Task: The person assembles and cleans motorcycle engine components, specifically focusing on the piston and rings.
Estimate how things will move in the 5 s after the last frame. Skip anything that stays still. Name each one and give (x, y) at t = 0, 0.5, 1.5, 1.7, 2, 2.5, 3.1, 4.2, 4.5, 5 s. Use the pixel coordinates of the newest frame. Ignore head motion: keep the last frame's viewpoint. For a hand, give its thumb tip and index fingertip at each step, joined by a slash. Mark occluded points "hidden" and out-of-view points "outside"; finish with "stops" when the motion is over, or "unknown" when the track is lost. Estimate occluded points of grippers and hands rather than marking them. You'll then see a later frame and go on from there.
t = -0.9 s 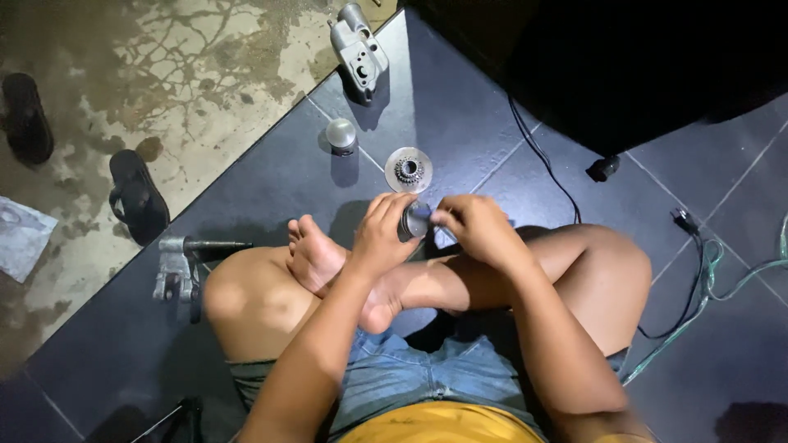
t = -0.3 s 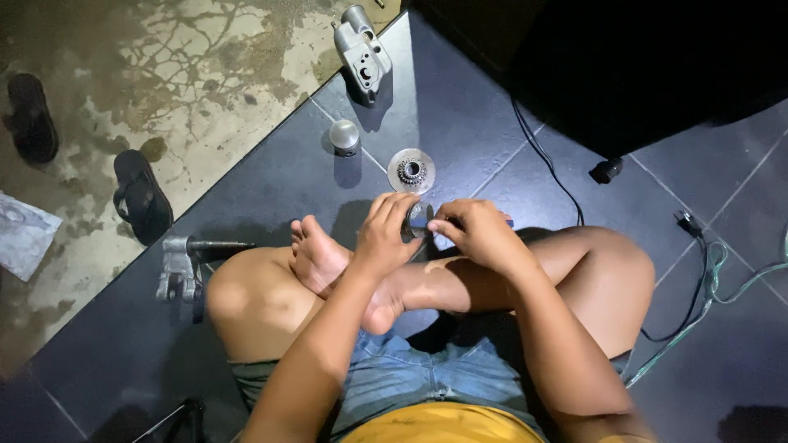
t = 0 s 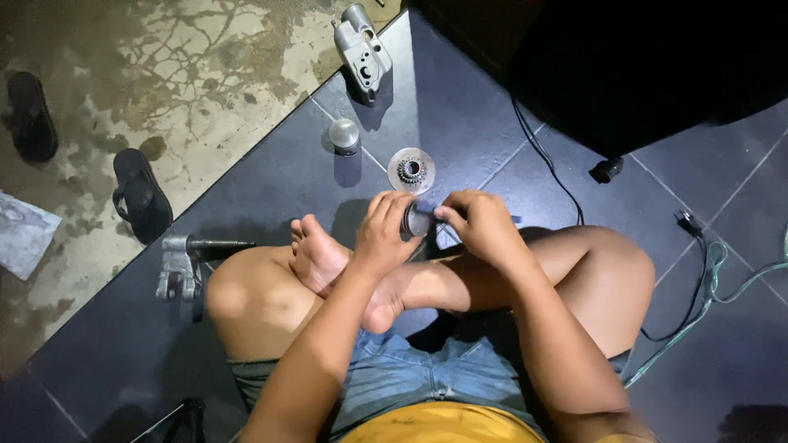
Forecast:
thin blue scraper blade: (432, 210) (427, 218) (430, 228) (432, 215) (431, 225) (430, 226) (432, 217) (429, 221) (431, 226) (439, 219)
left hand: (420, 233)/(415, 198) (427, 239)/(412, 202) (428, 247)/(420, 207) (429, 245)/(418, 205) (429, 245)/(421, 205) (431, 246)/(419, 206) (430, 246)/(419, 205) (433, 244)/(420, 204) (421, 244)/(421, 201) (425, 244)/(424, 202)
right hand: (437, 211)/(444, 208) (433, 219)/(439, 217) (437, 229)/(441, 227) (437, 218)/(448, 215) (437, 227)/(443, 224) (436, 226)/(443, 224) (438, 217)/(448, 216) (436, 223)/(443, 220) (438, 227)/(446, 222) (445, 220)/(455, 218)

